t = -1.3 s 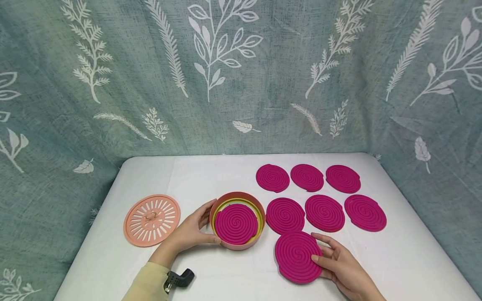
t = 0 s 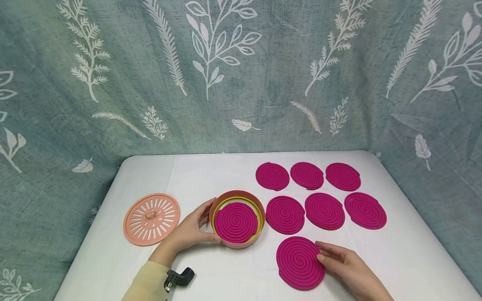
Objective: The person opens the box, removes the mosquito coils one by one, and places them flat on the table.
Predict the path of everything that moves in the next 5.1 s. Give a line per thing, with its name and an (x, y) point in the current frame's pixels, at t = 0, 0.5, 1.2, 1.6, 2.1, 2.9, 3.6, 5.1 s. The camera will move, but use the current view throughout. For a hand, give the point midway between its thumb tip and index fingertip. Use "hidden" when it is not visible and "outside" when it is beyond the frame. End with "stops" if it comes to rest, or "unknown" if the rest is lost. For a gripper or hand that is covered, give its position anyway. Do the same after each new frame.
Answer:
right hand: (319, 245) (326, 245) (329, 236) (330, 233) (325, 217) (291, 193) (261, 193) (235, 203)

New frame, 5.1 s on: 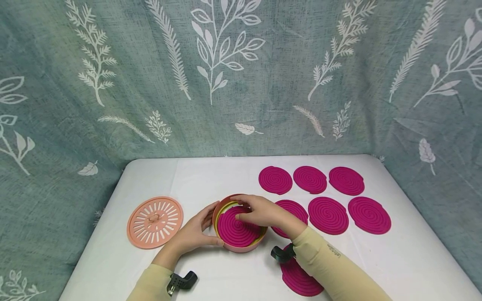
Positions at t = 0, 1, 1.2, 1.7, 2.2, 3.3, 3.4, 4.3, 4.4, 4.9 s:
magenta spiral mosquito coil: (240, 227) (240, 227) (240, 226) (240, 226) (241, 226) (242, 225) (242, 225) (241, 224) (242, 223) (246, 218)
right hand: (238, 206) (241, 200) (241, 201) (242, 203) (244, 204) (246, 207) (246, 207) (247, 205) (248, 204) (254, 198)

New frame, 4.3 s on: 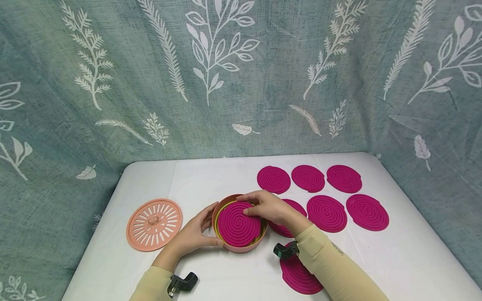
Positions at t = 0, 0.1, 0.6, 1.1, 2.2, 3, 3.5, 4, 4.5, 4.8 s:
magenta spiral mosquito coil: (240, 224) (240, 222) (244, 217) (252, 212) (283, 212) (311, 222) (325, 231) (334, 240) (345, 249) (351, 254)
right hand: (245, 204) (246, 204) (252, 198) (261, 193) (295, 194) (324, 205) (338, 215) (347, 224) (358, 230) (364, 235)

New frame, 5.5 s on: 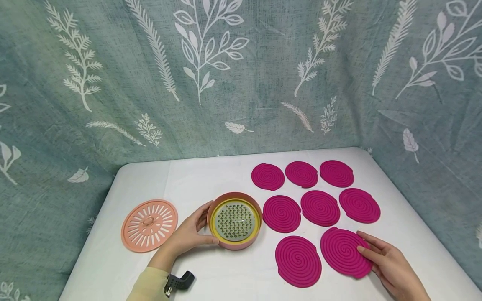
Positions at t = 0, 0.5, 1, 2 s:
right hand: (357, 235) (360, 236) (359, 237) (370, 232)

